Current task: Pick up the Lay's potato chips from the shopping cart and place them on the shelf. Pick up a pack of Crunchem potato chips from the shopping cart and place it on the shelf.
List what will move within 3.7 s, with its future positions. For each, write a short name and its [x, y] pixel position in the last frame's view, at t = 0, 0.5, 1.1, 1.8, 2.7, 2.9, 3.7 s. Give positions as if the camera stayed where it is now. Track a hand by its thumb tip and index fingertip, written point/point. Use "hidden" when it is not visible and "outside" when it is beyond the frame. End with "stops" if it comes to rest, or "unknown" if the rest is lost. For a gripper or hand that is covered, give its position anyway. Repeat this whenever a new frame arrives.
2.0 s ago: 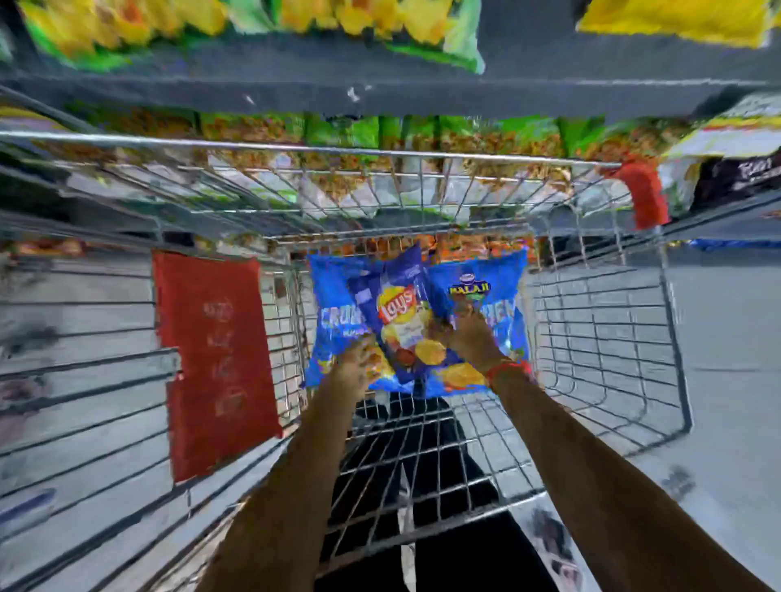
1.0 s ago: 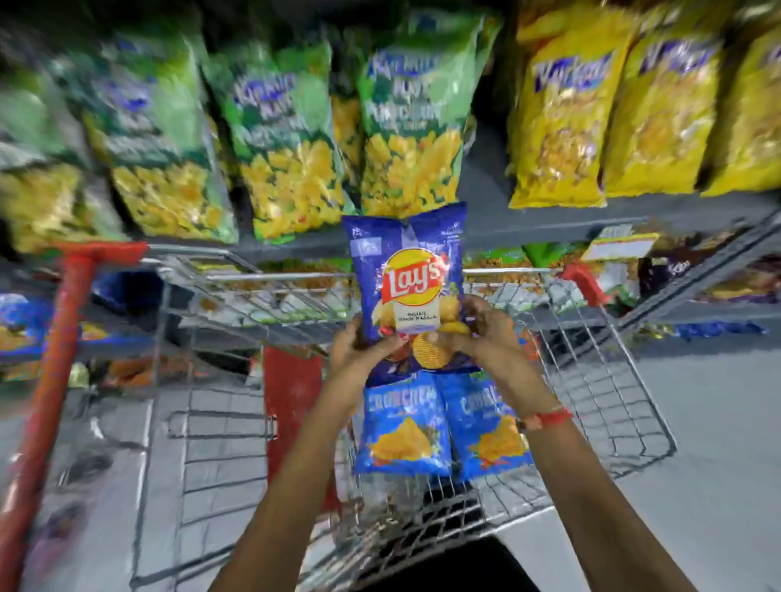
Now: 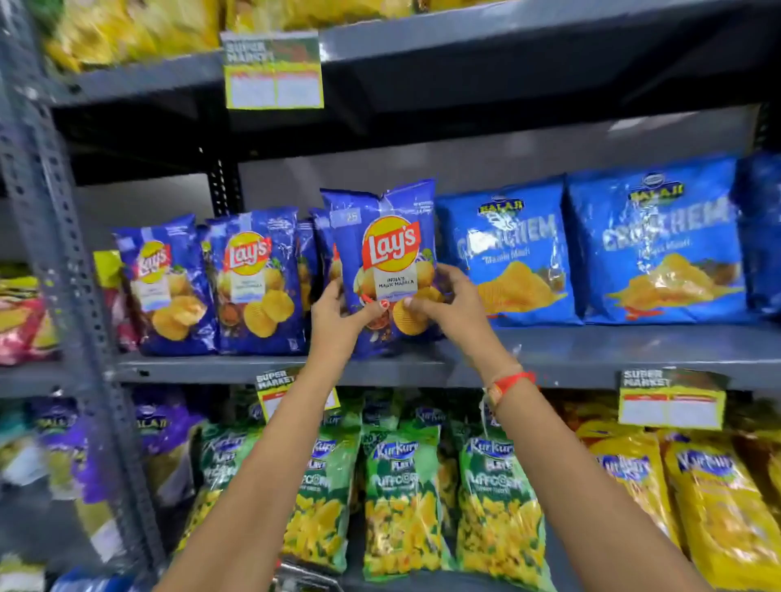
dark blue Lay's chips bag: [386, 269] [380, 285] hidden hidden hidden hidden [393, 282]
blue Balaji Crunchem chips bag: outside outside outside outside outside outside [552, 317]
left hand: [381, 306]/[362, 280] [361, 312]/[326, 286] outside outside outside outside [536, 372]/[506, 325]
right hand: [403, 304]/[426, 271] [410, 315]/[437, 282] outside outside outside outside [601, 344]/[595, 316]

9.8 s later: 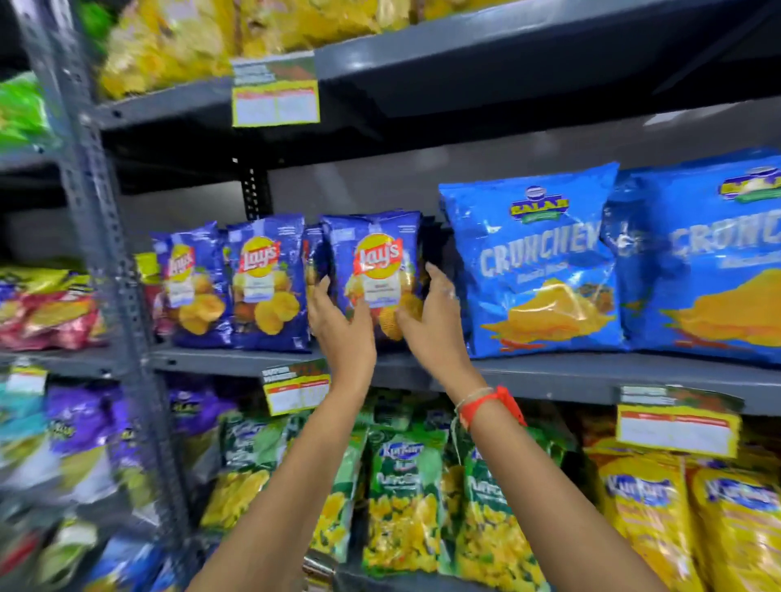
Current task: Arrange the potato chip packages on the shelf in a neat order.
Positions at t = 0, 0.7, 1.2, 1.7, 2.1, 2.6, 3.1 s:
dark blue Lay's chips bag: [378, 278] [357, 279] [349, 283] stops
blue Balaji Crunchem chips bag: [541, 265] [541, 265] [541, 265] [530, 263] [516, 263] stops
blue Balaji Crunchem chips bag: [730, 262] [730, 262] [730, 262] [730, 262] [730, 262] [732, 262] [692, 260]
left hand: [359, 294]/[330, 276] [342, 305]/[312, 291] [415, 278]/[394, 244] [506, 293]/[470, 269] [481, 284]/[449, 270] [667, 266]/[627, 229] [714, 279]/[648, 260]
right hand: [398, 311]/[427, 270] [370, 327]/[396, 286] [538, 273]/[558, 230] [543, 315]/[610, 281] [534, 319]/[603, 274] outside [778, 311]/outside

